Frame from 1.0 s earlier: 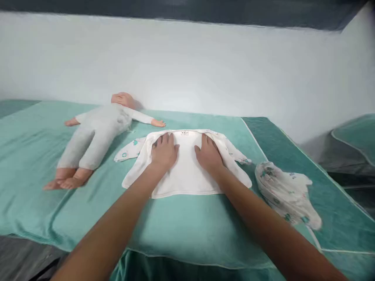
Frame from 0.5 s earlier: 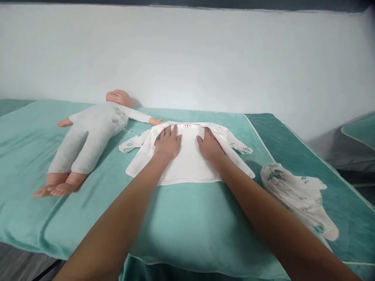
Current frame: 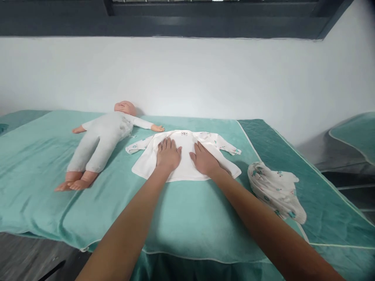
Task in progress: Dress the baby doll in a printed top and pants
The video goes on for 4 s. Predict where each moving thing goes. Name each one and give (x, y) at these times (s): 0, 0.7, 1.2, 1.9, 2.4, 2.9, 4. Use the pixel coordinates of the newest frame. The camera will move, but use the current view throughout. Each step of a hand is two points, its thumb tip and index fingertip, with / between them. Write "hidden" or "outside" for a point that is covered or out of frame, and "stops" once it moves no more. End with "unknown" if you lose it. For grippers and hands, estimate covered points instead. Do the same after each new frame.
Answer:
white printed baby top: (185, 156) (188, 157) (190, 157) (190, 157) (189, 157) (188, 157) (177, 160)
left hand: (180, 148)/(173, 141) (180, 153)/(176, 146) (180, 152)/(176, 146) (179, 153)/(177, 147) (178, 152)/(176, 147) (176, 152)/(177, 149) (137, 152)/(139, 150)
right hand: (191, 153)/(195, 144) (231, 147)/(224, 141) unknown

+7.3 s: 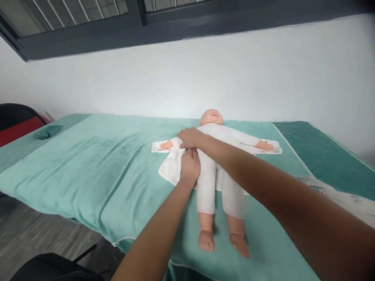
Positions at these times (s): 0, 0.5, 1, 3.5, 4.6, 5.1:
baby doll: (216, 152) (220, 154) (226, 156) (215, 154) (212, 159) (210, 162)
white printed baby top: (176, 165) (192, 166) (193, 166) (205, 157) (240, 166) (246, 163)
left hand: (194, 148)/(200, 152) (183, 145)/(184, 144) (177, 144)/(175, 142) (217, 121)/(216, 120) (241, 132)/(248, 131) (234, 138)/(237, 138)
right hand: (180, 145)/(180, 139) (182, 138)/(186, 133) (186, 140)/(195, 140) (228, 139)/(230, 132) (249, 142)/(252, 146) unknown

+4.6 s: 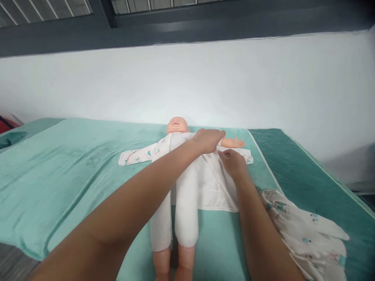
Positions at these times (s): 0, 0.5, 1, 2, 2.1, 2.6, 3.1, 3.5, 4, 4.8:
baby doll: (183, 173) (181, 176) (182, 178) (177, 180) stops
white printed baby top: (212, 180) (213, 178) (215, 176) (183, 163) (182, 162) (179, 165) (175, 165) (178, 164) (177, 164) (181, 163)
left hand: (211, 145)/(219, 143) (205, 151)/(209, 150) (210, 153)/(208, 143) (168, 145)/(170, 143) (160, 154)/(163, 151) (152, 168)/(156, 166) (150, 163)/(155, 165) (151, 159)/(155, 162) (151, 159)/(155, 164) (152, 158)/(157, 170)

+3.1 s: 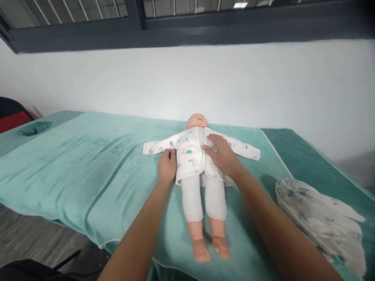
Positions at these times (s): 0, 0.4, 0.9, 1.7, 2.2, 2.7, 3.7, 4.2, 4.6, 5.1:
baby doll: (200, 167) (200, 167) (200, 167) (200, 167) (200, 167) (205, 162) (207, 158) stops
white printed baby top: (196, 154) (197, 154) (196, 154) (201, 153) (201, 153) (205, 149) (206, 148) (205, 148) (206, 148) (210, 147)
left hand: (174, 151)/(176, 153) (174, 148)/(176, 151) (174, 148)/(176, 153) (175, 147)/(177, 159) (176, 145)/(178, 160) (186, 145)/(189, 145) (173, 140)/(166, 138) unknown
right hand: (205, 146)/(205, 142) (201, 136)/(201, 135) (201, 130)/(197, 135) (228, 184)/(225, 180) (235, 157)/(232, 156) (220, 148)/(220, 145) (243, 146)/(244, 142) (259, 151)/(262, 147) (258, 156)/(267, 150) (253, 188)/(264, 174)

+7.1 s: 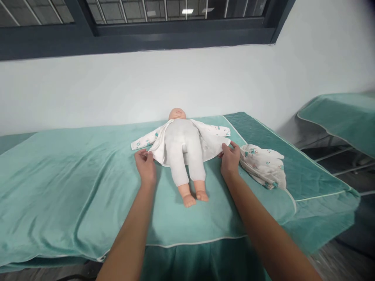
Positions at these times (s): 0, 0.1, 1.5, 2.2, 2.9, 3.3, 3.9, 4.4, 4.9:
white printed baby pants: (264, 165) (264, 165) (211, 172) (195, 191) (185, 191) (182, 194) (187, 180) (191, 189) (189, 174)
left hand: (150, 152)/(146, 151) (152, 152)/(147, 150) (229, 122)/(210, 122) (156, 120)/(169, 130) (173, 129)/(183, 135) (187, 168)/(192, 149) (179, 150)/(186, 141) (191, 163)/(193, 148) (190, 168)/(194, 159)

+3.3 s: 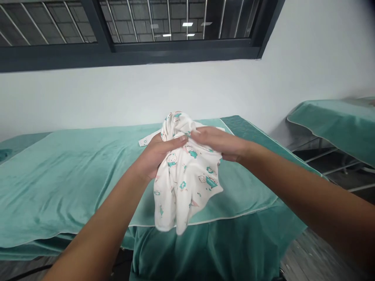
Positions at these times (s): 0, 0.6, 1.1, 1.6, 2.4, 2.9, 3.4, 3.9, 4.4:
white printed baby pants: (185, 168) (188, 160) (191, 167) (190, 159) (195, 186) (192, 170) (189, 157) (182, 163) (182, 166)
left hand: (189, 140)/(192, 134) (184, 132)/(188, 130) (191, 143)/(193, 136) (190, 150)/(194, 147) (204, 170)/(206, 169) (196, 156)/(198, 153) (191, 143)/(189, 144) (184, 143)/(182, 142) (180, 141)/(178, 142)
right hand: (189, 132)/(184, 146) (195, 121)/(185, 132) (193, 140)/(185, 145) (198, 129)/(189, 132) (202, 168)/(198, 166) (205, 154)/(203, 149) (200, 142)/(200, 140) (184, 151)/(185, 150) (181, 159)/(176, 154)

